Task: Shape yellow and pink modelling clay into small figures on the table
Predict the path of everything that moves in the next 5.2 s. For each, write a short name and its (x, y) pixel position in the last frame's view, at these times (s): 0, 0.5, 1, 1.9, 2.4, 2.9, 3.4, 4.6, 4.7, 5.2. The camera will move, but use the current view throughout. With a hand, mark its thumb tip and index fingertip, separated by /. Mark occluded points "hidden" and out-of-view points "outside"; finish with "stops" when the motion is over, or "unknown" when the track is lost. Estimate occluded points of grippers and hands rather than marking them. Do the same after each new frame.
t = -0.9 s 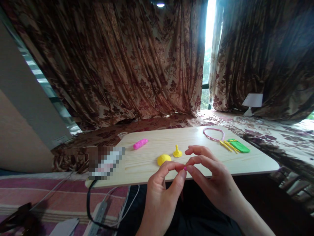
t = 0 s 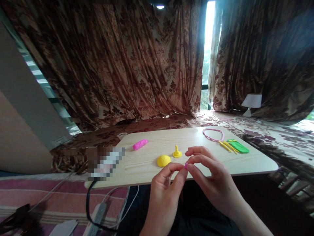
right hand: (191, 167)/(188, 168) (190, 169)/(187, 172) (193, 167)/(186, 169) (192, 169)/(189, 173) (193, 170)/(190, 173) (194, 166)/(190, 171) (194, 171)/(193, 176) (195, 171)/(193, 174) (194, 172)/(191, 175) (191, 174)/(185, 169)

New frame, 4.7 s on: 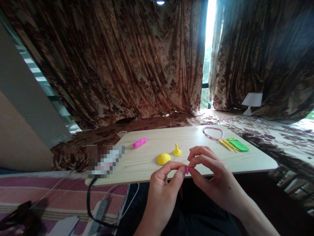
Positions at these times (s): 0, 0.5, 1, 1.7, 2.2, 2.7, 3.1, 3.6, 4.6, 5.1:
left hand: (186, 167)/(188, 170) (184, 168)/(187, 167) (184, 167)/(189, 176) (183, 167)/(186, 171) (182, 169)/(189, 172) (180, 167)/(186, 166) (181, 166)/(186, 166) (181, 165)/(187, 168) (177, 164)/(180, 162) (165, 158)/(177, 153)
right hand: (193, 170)/(191, 173) (190, 172)/(185, 167) (190, 171)/(185, 171) (189, 171)/(185, 170) (188, 171)/(184, 172) (187, 171)/(181, 170) (187, 172)/(181, 168) (187, 169)/(183, 169) (189, 170)/(175, 162) (187, 173)/(171, 162)

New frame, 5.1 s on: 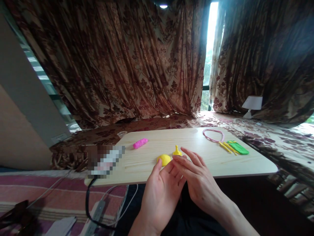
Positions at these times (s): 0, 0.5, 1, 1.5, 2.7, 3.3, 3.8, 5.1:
small pink clay piece: hidden hidden hidden hidden (170, 169) hidden hidden (162, 156)
left hand: (165, 159)/(178, 154) (162, 159)/(174, 152) (164, 160)/(175, 153) (163, 159)/(176, 153) (164, 159)/(175, 154) (152, 161)/(151, 157) (156, 162)/(157, 158) (160, 161)/(160, 157)
right hand: (187, 175)/(172, 163) (187, 176)/(169, 163) (184, 177)/(167, 167) (186, 176)/(168, 166) (181, 173)/(167, 168) (161, 152)/(158, 153) (163, 154)/(160, 156) (170, 158)/(160, 155)

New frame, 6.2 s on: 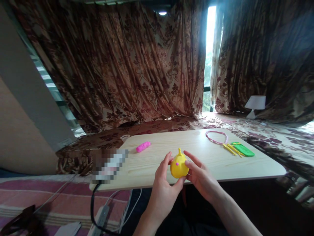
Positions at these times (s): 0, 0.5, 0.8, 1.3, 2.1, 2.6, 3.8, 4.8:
small pink clay piece: (177, 164) (178, 168) (177, 168) (178, 168) (179, 169) (185, 182) (187, 182) (185, 184)
yellow clay dome: (179, 168) (178, 170) (173, 167) (174, 170) (176, 170) (184, 177) stops
left hand: (182, 177)/(170, 153) (172, 170)/(174, 163) (170, 169)/(173, 164) (170, 171)/(173, 164) (170, 171)/(175, 165) (173, 176)/(183, 171) (176, 175)/(178, 172) (178, 174)/(184, 170)
right hand: (188, 160)/(184, 151) (188, 162)/(184, 153) (187, 174)/(179, 167) (188, 177)/(177, 170) (189, 179)/(178, 171) (190, 174)/(183, 154) (190, 165)/(184, 174) (188, 167)/(184, 175)

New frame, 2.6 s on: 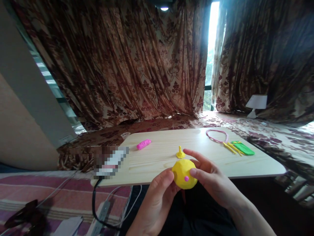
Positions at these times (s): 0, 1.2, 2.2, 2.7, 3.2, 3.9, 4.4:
small pink clay piece: (186, 178) (187, 179) (186, 181) (188, 181) (185, 185) (184, 180) (185, 187)
left hand: (175, 173)/(184, 168) (177, 172)/(179, 169) (179, 171)/(185, 167) (179, 171)/(185, 167) (181, 173)/(188, 170) stops
right hand: (191, 171)/(184, 151) (191, 162)/(184, 171) (189, 164)/(185, 172) (191, 165)/(188, 172) (189, 166)/(187, 172) (190, 164)/(187, 174) (190, 169)/(188, 173)

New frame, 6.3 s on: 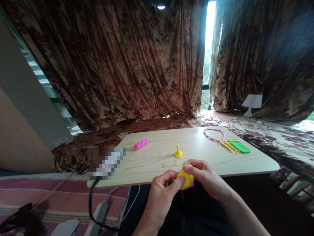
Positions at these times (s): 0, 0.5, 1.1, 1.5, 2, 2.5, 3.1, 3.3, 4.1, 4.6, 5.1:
small pink clay piece: (192, 184) (191, 183) (194, 187) (192, 188) (192, 186) (191, 184) (187, 187) (183, 182) (179, 174) (184, 180) (181, 176)
left hand: (185, 178)/(187, 181) (185, 179)/(189, 182) (189, 181)/(192, 187) (188, 181)/(191, 188) (186, 180)/(191, 179) (181, 177)/(186, 175) (178, 172)/(187, 173) (176, 168)/(183, 168) (174, 168)/(181, 167) (176, 171)/(184, 168) (174, 169)/(181, 166)
right hand: (185, 167)/(184, 173) (187, 164)/(185, 172) (184, 174)/(183, 177) (183, 174)/(181, 178) (187, 170)/(185, 176) (189, 165)/(185, 172) (187, 167)/(185, 178) (190, 163)/(186, 176) (188, 166)/(184, 175) stops

